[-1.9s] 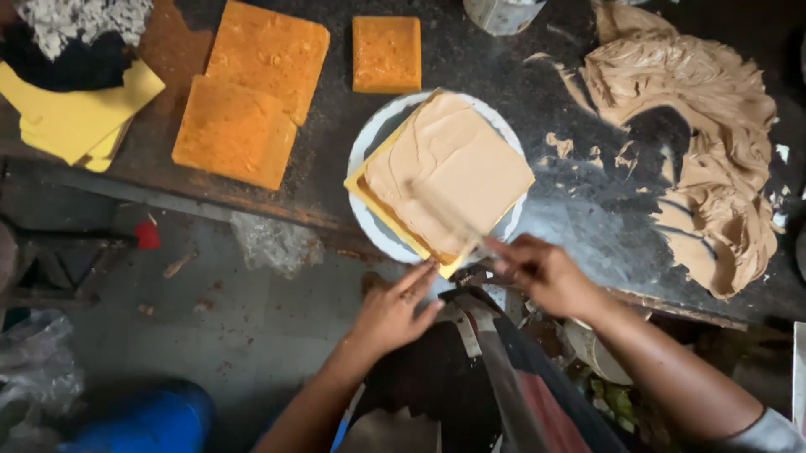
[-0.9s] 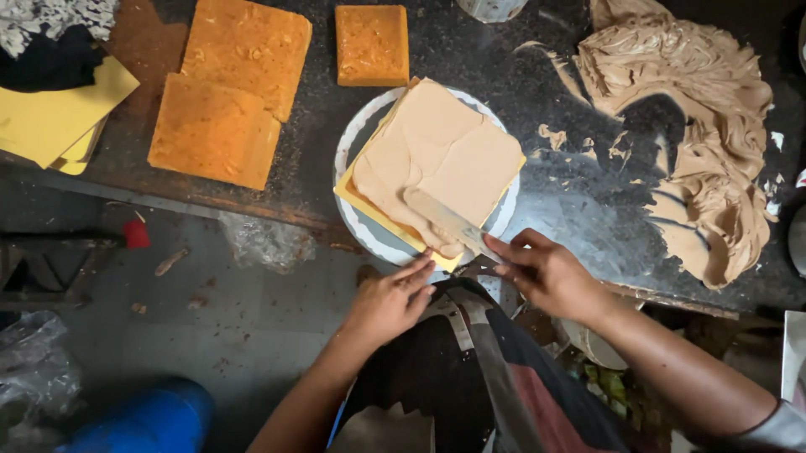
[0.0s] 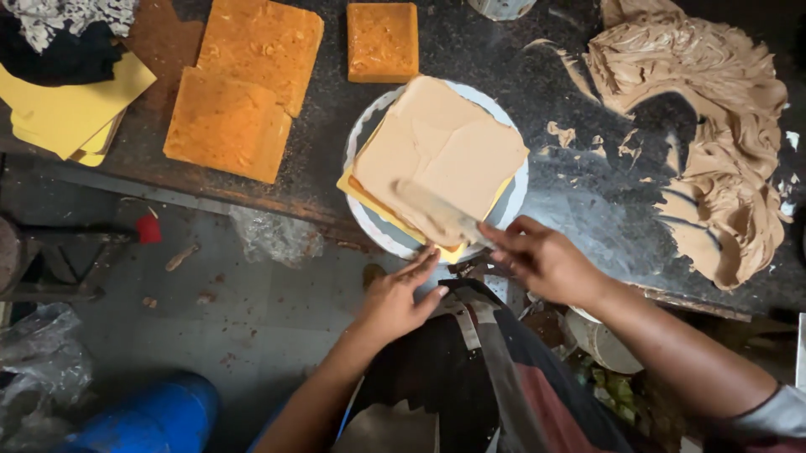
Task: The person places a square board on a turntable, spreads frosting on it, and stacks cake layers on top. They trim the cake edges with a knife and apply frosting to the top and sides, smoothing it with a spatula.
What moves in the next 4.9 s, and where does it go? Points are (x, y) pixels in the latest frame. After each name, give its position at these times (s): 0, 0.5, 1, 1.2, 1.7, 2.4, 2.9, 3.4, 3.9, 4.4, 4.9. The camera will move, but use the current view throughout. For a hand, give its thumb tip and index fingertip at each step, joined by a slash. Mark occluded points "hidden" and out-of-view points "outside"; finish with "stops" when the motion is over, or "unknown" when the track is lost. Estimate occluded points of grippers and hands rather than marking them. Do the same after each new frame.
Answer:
long metal spatula with black handle: (460, 221) (520, 181) (478, 233) (535, 145) (470, 258) (589, 238) (574, 186) (544, 186) (756, 214) (625, 244) (765, 289)
square frosted cake on yellow board: (437, 164) (431, 163) (429, 167) (433, 169) (445, 167) (409, 166) (423, 160) (432, 175) (463, 208) stops
round white-rimmed cake turntable: (436, 174) (433, 172) (428, 173) (430, 175) (440, 169) (402, 171) (419, 167) (432, 189) (459, 221) stops
left hand: (441, 290)/(435, 251) (389, 265)/(382, 241) (444, 295)/(441, 258) (426, 285)/(422, 276) (413, 277)/(411, 259) (397, 282)/(407, 267) (398, 264)/(376, 247) (385, 258)/(371, 246) (645, 313)/(634, 290) (544, 284)/(526, 296) (637, 348)/(616, 325)
right hand: (500, 256)/(481, 224) (550, 231)/(546, 201) (505, 251)/(485, 225) (554, 193)/(557, 162) (508, 286)/(483, 257) (580, 250)/(573, 263) (548, 200)/(563, 187) (531, 203)/(532, 194) (707, 245)/(709, 239) (598, 266)/(592, 258) (748, 289)/(757, 288)

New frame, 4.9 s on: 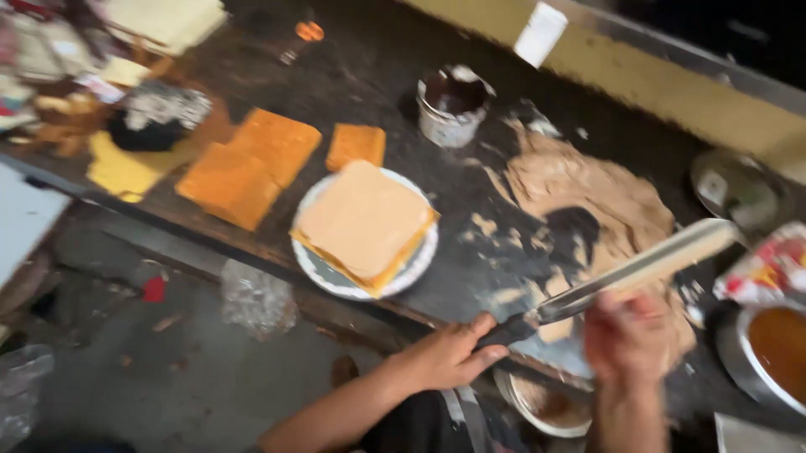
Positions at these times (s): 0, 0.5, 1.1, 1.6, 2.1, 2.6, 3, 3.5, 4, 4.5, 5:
long metal spatula with black handle: (598, 287) (495, 327) (545, 410) (547, 362) (509, 358) (379, 277) (378, 234) (377, 198) (379, 239) (394, 233) (548, 377)
square frosted cake on yellow board: (364, 224) (364, 224) (364, 224) (364, 224) (338, 241) (368, 259) (368, 259) (368, 259) (368, 259) (346, 283) (281, 289)
round white-rimmed cake turntable: (365, 237) (365, 237) (365, 237) (365, 237) (342, 247) (370, 263) (370, 263) (370, 263) (370, 263) (364, 284) (278, 298)
left hand: (504, 349)/(491, 331) (444, 375)/(448, 374) outside (280, 341)/(285, 331) (341, 317)/(317, 284) (380, 338)/(325, 286) (377, 326)/(328, 273) (375, 325)/(336, 270) (375, 327)/(335, 270) (361, 352)/(325, 290) (253, 382)/(202, 327)
right hand: (609, 300)/(615, 298) (599, 346)/(592, 329) (548, 441)/(550, 427) (554, 391)/(554, 390) (516, 366)/(508, 365) (394, 309)/(392, 294) (372, 243)/(377, 236) (351, 234)/(352, 232) (353, 275)/(353, 266) (369, 242)/(370, 233) (530, 382)/(539, 386)

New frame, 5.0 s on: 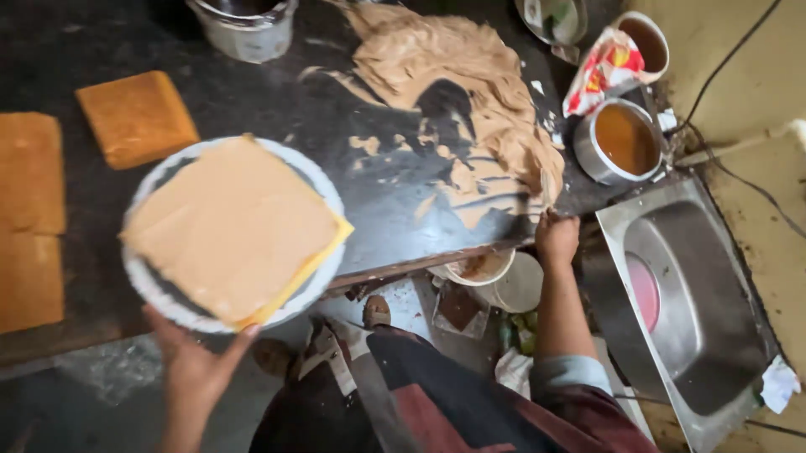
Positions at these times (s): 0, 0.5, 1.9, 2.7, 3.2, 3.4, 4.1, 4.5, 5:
long metal spatula with black handle: (548, 199) (528, 215) (265, 168) (232, 26) outside (247, 98) (431, 109) (588, 259) (536, 194)
square frosted cake on yellow board: (234, 230) (208, 212) outside outside outside outside (171, 227) (201, 263) (93, 187)
round white-rimmed cake turntable: (234, 237) (214, 216) (236, 126) (236, 126) (236, 126) (236, 126) (266, 209) (219, 256) (136, 180)
left hand: (255, 328)/(148, 301) (232, 311)/(129, 285) (267, 207)/(180, 126) (271, 211)/(189, 132) (273, 213)/(197, 130) (266, 211)/(179, 127) (240, 278)/(207, 255) (251, 353)/(162, 312) (188, 288)/(72, 245)
right hand: (531, 209)/(538, 209) (534, 221)/(527, 226) (237, 213)/(241, 198) (206, 98)/(221, 96) (194, 70)/(212, 68) (208, 153)/(190, 175) (458, 148)/(467, 141) (568, 270)/(576, 273) (542, 211)/(534, 214)

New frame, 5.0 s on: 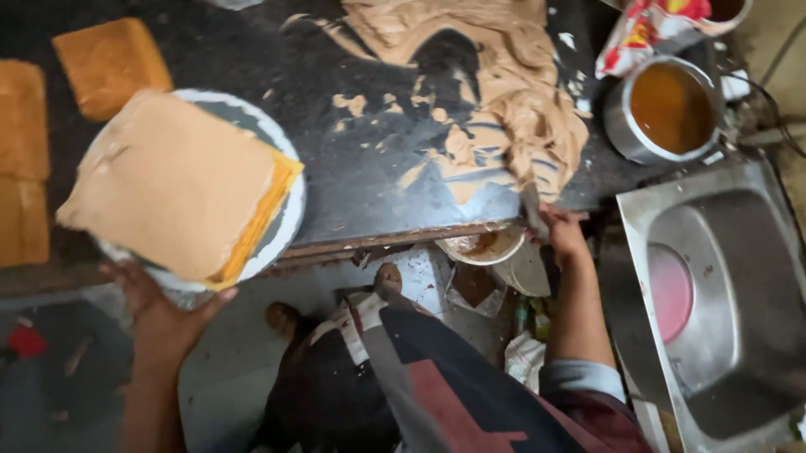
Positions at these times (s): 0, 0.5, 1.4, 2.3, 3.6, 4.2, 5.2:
long metal spatula with black handle: (530, 195) (285, 187) (112, 56) (118, 17) (223, 184) (415, 144) (492, 203)
square frosted cake on yellow board: (176, 189) (205, 174) (188, 168) (188, 168) (188, 168) (155, 216) (104, 178)
round white-rimmed cake turntable: (195, 193) (257, 162) (252, 157) (252, 157) (252, 157) (174, 220) (122, 188)
left hand: (231, 300)/(120, 262) (276, 249)/(174, 202) (232, 247)/(138, 176) (221, 261)/(144, 171) (221, 268)/(150, 170) (169, 316)/(135, 298) (127, 282)/(41, 249)
right hand: (538, 208)/(531, 213) (325, 222)/(321, 209) (118, 142)/(125, 130) (103, 90)/(114, 74) (188, 236)/(179, 245) (429, 173)/(444, 177) (496, 216)/(491, 226)

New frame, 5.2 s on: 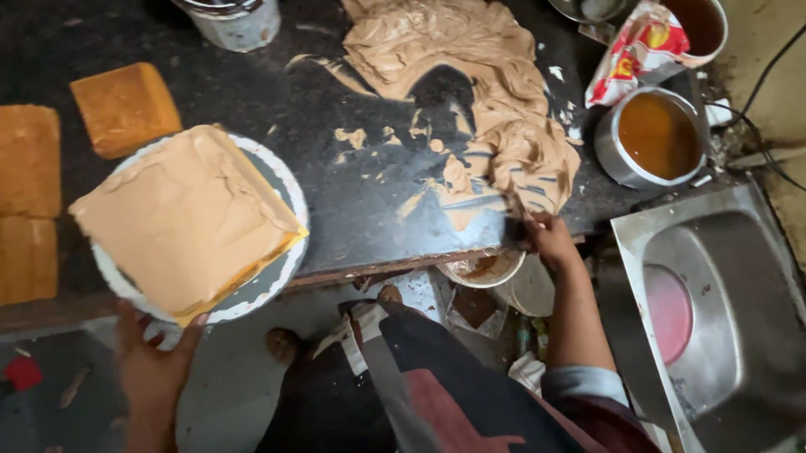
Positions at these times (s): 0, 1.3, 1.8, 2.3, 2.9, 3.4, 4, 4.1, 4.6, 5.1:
long metal spatula with black handle: (520, 205) (260, 198) (173, 170) (241, 249) (514, 247) (502, 207) (280, 293) (240, 315) (125, 320) (91, 350)
square frosted cake on yellow board: (186, 220) (88, 321) (88, 321) (88, 321) (166, 350) (125, 259) (19, 357) (22, 363) outside outside
round white-rimmed cake turntable: (201, 228) outside outside outside (160, 366) (140, 268) (71, 341) (83, 341) (44, 336) (44, 336)
left hand: (202, 320)/(123, 299) (269, 306)/(185, 272) (261, 313)/(177, 274) (268, 346)/(192, 300) (243, 409)/(148, 395) (172, 346)/(85, 321) (187, 359)/(80, 344) (193, 359)/(96, 335) (181, 361)/(79, 326) (179, 362)/(84, 317)
right hand: (526, 216)/(523, 227) (218, 225)/(222, 208) (173, 242)/(179, 243) (219, 302)/(207, 319) (505, 257)/(516, 250) (503, 223)/(508, 208) (310, 310)/(303, 304) (278, 331)/(268, 320) (99, 357)/(106, 340) (83, 394)/(77, 388)

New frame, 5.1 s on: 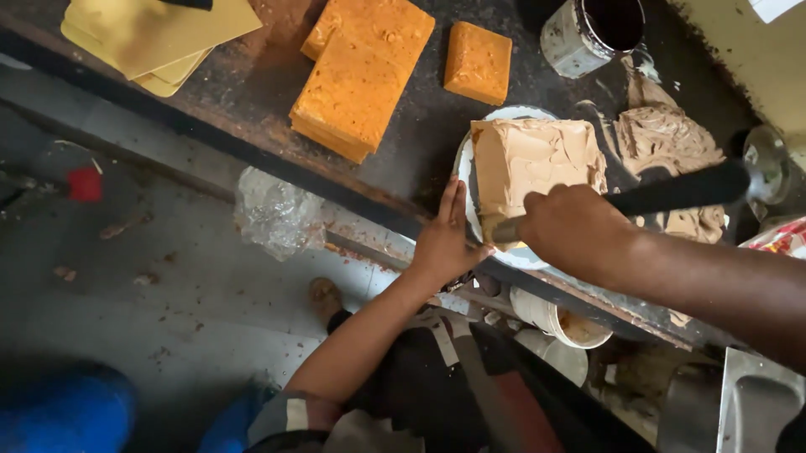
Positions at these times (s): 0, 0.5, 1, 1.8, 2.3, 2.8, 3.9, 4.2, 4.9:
long metal spatula with black handle: (611, 206) (617, 105) (622, 50) (632, 134) (626, 108) (651, 82) (426, 337) outside hidden
square frosted cake on yellow board: (534, 170) (534, 170) (534, 170) (534, 170) (534, 170) (551, 172) hidden hidden hidden
round white-rimmed cake turntable: (523, 189) (523, 189) (523, 189) (523, 189) (523, 189) (531, 165) hidden hidden hidden
left hand: (490, 253)/(455, 181) (499, 247)/(461, 180) (501, 242)/(461, 174) (501, 239)/(459, 170) (497, 240)/(459, 169) (486, 237)/(464, 194) (350, 359)/(345, 323) outside outside
right hand: (549, 233)/(502, 227) (544, 136)/(499, 145) (555, 96)/(552, 91) (568, 178)/(507, 187) (559, 153)/(513, 163) (581, 130)/(572, 127) (480, 358)/(470, 341) outside unknown

